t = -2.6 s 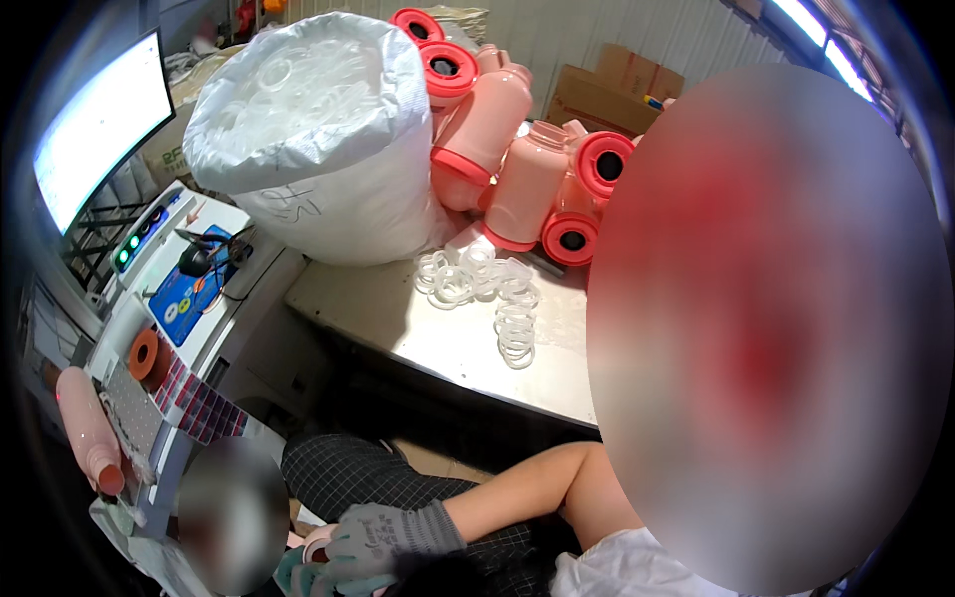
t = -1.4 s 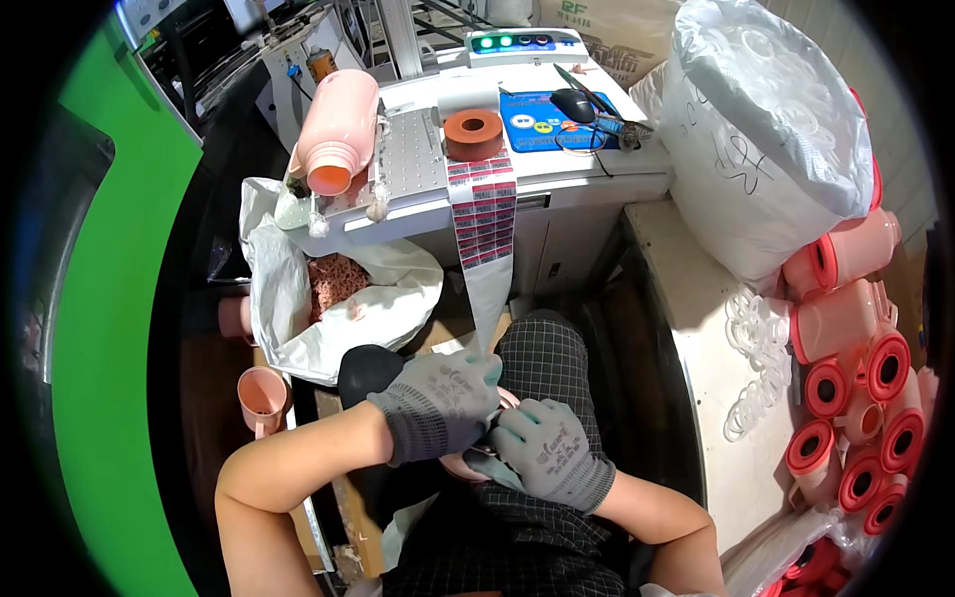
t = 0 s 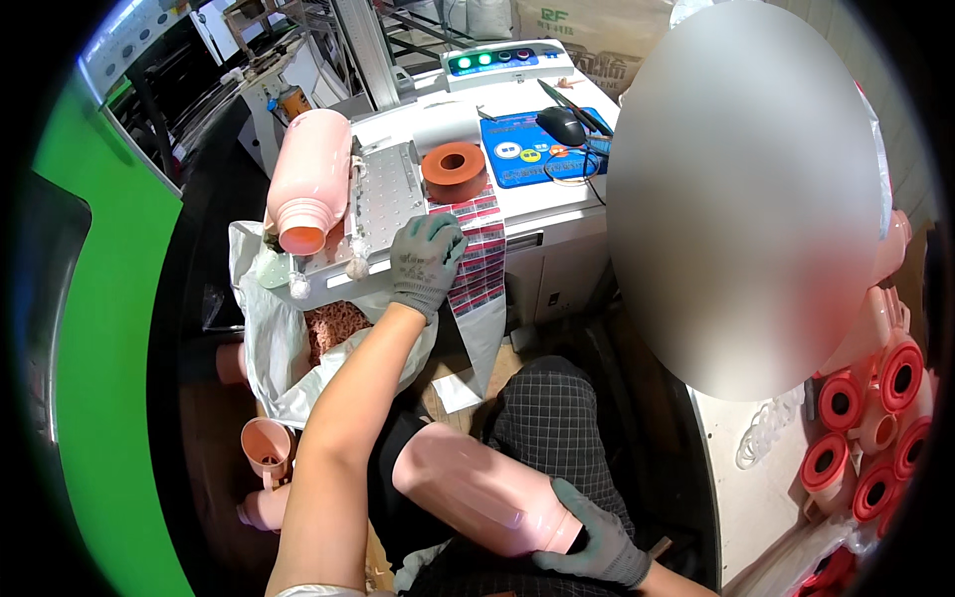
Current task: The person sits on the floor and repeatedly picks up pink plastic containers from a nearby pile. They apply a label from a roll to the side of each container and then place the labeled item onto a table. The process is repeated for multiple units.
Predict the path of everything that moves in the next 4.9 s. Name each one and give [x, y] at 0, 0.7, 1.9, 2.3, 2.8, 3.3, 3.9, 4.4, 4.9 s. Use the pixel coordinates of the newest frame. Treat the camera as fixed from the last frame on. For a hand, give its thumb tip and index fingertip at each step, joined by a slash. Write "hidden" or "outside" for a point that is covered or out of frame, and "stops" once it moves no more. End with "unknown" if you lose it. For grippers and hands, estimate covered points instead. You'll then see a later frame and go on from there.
pink plastic jug: [485, 490] [485, 491] [474, 451] [537, 285] [307, 169] [313, 158] [318, 172] stops
pink plastic jug: [310, 179] [310, 179] [310, 179] [305, 181] [424, 517] [410, 526] [464, 485] [481, 509] [450, 502]
small red and grey label: hidden hidden [438, 416] [476, 229] hidden hidden hidden hidden hidden
left hand: [464, 245]/[454, 236] [466, 244]/[457, 237] [364, 452]/[346, 458] [317, 259]/[311, 246] [432, 507]/[428, 496] [427, 540]/[418, 479] [412, 464]/[418, 403] [490, 484]/[491, 426] [441, 478]/[434, 429]
right hand: [536, 561]/[563, 483] [537, 557]/[562, 483] [527, 530]/[570, 446] [567, 411]/[634, 329] [339, 236]/[292, 199] [301, 248]/[281, 195] [801, 499]/[821, 490] [827, 489]/[828, 492] [815, 515]/[815, 518]

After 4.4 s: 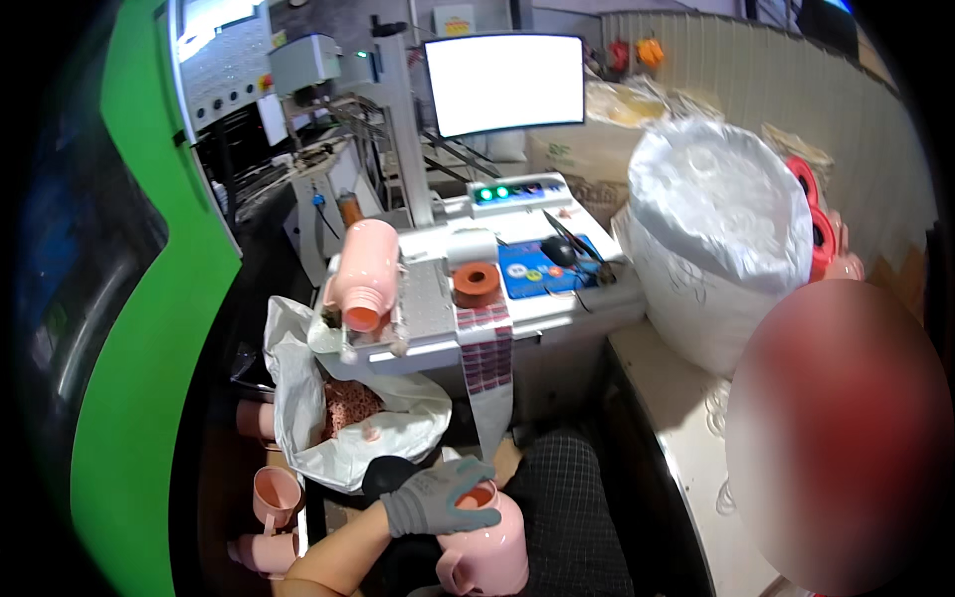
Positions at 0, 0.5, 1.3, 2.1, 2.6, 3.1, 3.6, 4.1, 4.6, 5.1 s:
pink plastic jug: [483, 540] [453, 537] [490, 497] [485, 513] [498, 526] [668, 490] hidden hidden hidden hidden
pink plastic jug: [266, 554] [266, 554] [266, 554] [266, 554] [266, 554] [266, 554] [266, 554] [266, 554] [269, 561] [288, 581]
red round base cap: hidden hidden [641, 462] [540, 492] [605, 523] [771, 459] hidden hidden hidden hidden
small red and grey label: hidden hidden [500, 513] [514, 526] [534, 567] [718, 504] hidden hidden hidden hidden
left hand: [491, 520]/[493, 476] [450, 516]/[447, 479] [403, 494]/[405, 478] [422, 512]/[424, 516] [397, 508]/[404, 493] [503, 509]/[476, 461] [536, 512]/[533, 489] [497, 512]/[476, 488] [291, 559]/[275, 589] [309, 538]/[276, 538]
right hand: [825, 515]/[827, 518] [815, 539]/[818, 544] [626, 482]/[652, 443] [562, 540]/[577, 490] [673, 445]/[609, 402] [760, 473]/[748, 450] unknown

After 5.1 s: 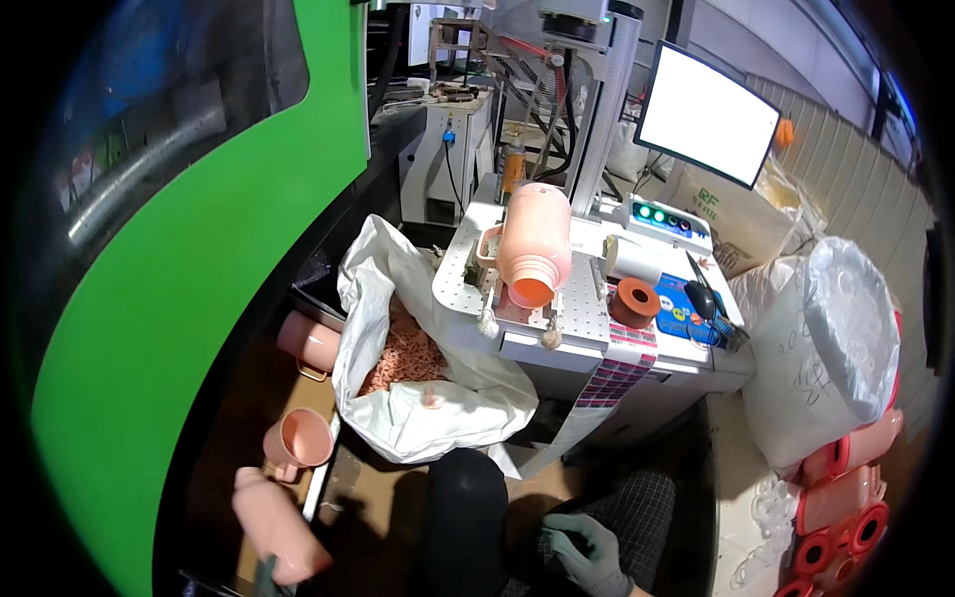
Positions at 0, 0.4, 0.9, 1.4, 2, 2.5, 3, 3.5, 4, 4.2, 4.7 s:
pink plastic jug: [278, 525] [602, 551] [600, 562] [578, 562] [569, 558] [611, 574] [603, 557] [648, 544] [627, 538] [629, 532] [622, 531]
white plastic ring: hidden hidden hidden hidden hidden hidden hidden [763, 543] [617, 539] [599, 551] [592, 549]
left hand: [321, 486]/[279, 473] [553, 583]/[549, 512] outside/[645, 560] outside/[643, 555] outside/[626, 559] outside/[588, 572] [556, 576]/[578, 515] [596, 577]/[625, 514] [591, 578]/[598, 560] [589, 575]/[594, 558] [576, 571]/[589, 548]
right hand: [547, 546]/[550, 524] [569, 586]/[623, 507] [634, 596]/[639, 578] outside/[622, 591] [629, 575]/[629, 594] [525, 430]/[560, 370] [758, 562]/[761, 560] [766, 534]/[774, 527] [633, 531]/[632, 507] [610, 566]/[621, 536] [584, 585]/[595, 560]

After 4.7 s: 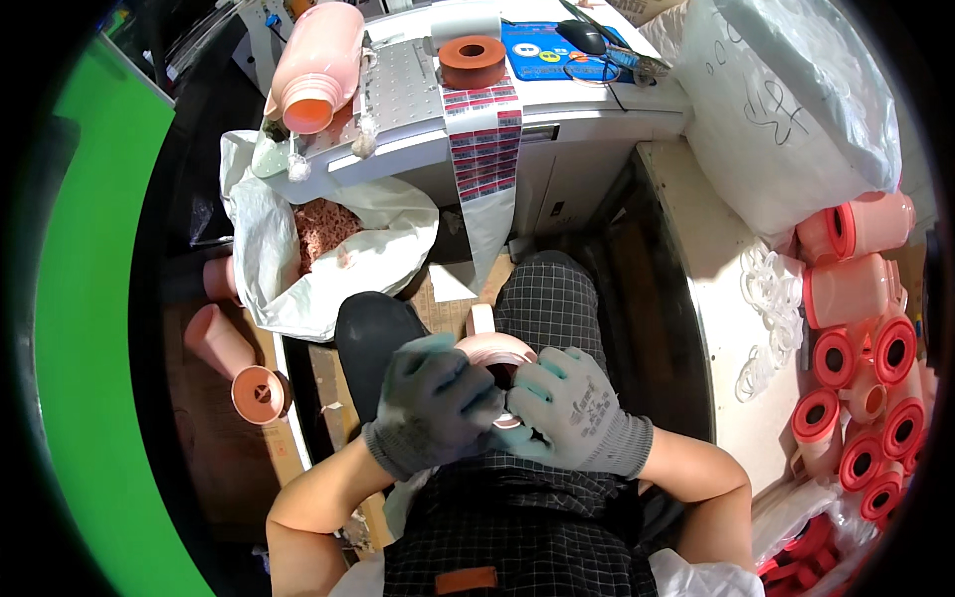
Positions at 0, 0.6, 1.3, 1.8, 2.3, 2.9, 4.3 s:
pink plastic jug: [318, 66] [318, 66] [318, 66] [318, 66] [318, 66] [318, 66] [416, 435]
pink plastic jug: [494, 373] [506, 376] [557, 401] [510, 387] [479, 357] [467, 377] [313, 64]
small red and grey label: hidden hidden hidden hidden [470, 170] [401, 365] hidden
left hand: [494, 420]/[494, 389] [487, 380]/[496, 357] [551, 341]/[555, 304] [505, 126]/[495, 114] [456, 188]/[443, 184] [401, 366]/[395, 385] [453, 450]/[438, 432]
right hand: [510, 437]/[511, 403] [486, 427]/[502, 404] [627, 438]/[618, 397] [560, 474]/[571, 398] [538, 454]/[569, 379] [526, 463]/[549, 406] [338, 127]/[298, 98]

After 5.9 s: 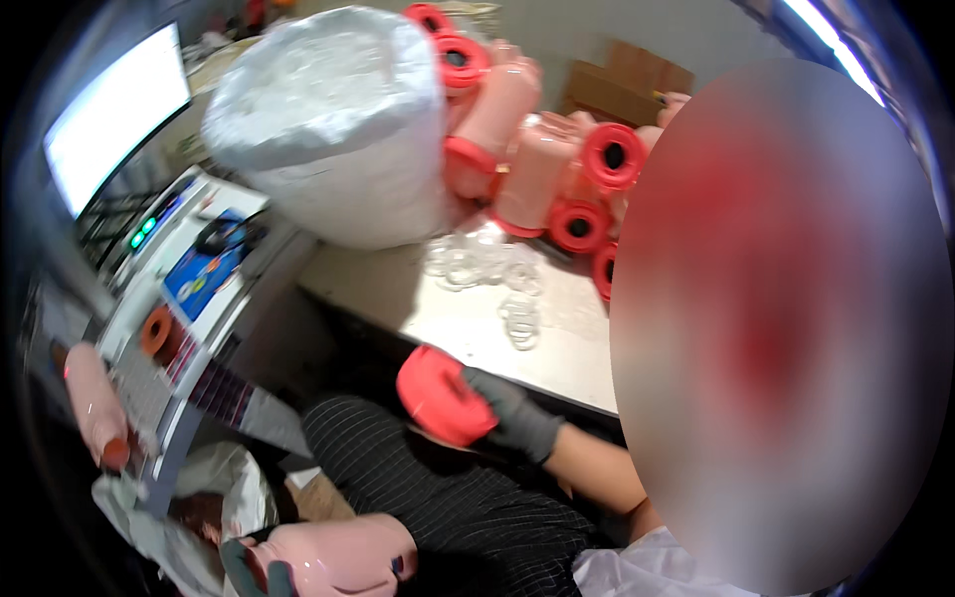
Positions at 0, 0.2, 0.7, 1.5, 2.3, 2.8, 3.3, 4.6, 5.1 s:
pink plastic jug: [336, 558] [287, 553] [337, 524] [294, 533] [653, 65] [596, 82] [586, 98] hidden hidden
red round base cap: [443, 396] [351, 449] [213, 497] [257, 472] [721, 108] [616, 93] [588, 113] hidden hidden
left hand: [280, 560]/[238, 531] outside/[231, 585] [299, 570]/[300, 555] [285, 595]/[281, 576] [330, 529]/[294, 509] [354, 522]/[324, 505] [356, 538]/[329, 523] [277, 580]/[253, 583] [232, 591]/[211, 585]
right hand: [479, 374]/[472, 361] [413, 446]/[406, 415] [367, 474]/[334, 425] [380, 451]/[362, 426] [707, 86]/[722, 98] [582, 79]/[634, 79] [595, 107]/[623, 106] [410, 409]/[384, 389] [339, 489]/[322, 482]

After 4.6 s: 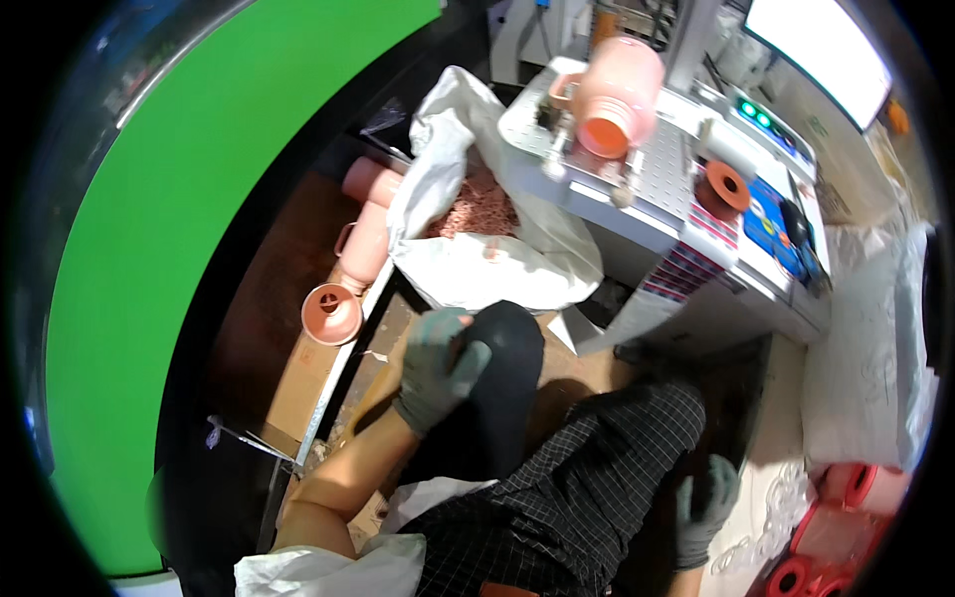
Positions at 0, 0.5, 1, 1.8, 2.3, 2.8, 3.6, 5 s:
pink plastic jug: [364, 246] [353, 245] [322, 264] [650, 513] [605, 492] [653, 504] [623, 487] hidden
left hand: [479, 350]/[468, 322] [396, 241]/[394, 214] [344, 335]/[336, 322] [600, 540]/[644, 491] [599, 547]/[639, 510] [599, 530]/[624, 488] [573, 488]/[603, 437] [620, 502]/[658, 459]
right hand: [693, 484]/[716, 460] [623, 434]/[630, 417] [558, 444]/[571, 406] [619, 565]/[648, 533] [596, 541]/[609, 552] [603, 518]/[604, 535] [704, 390]/[708, 386] [643, 442]/[658, 427]

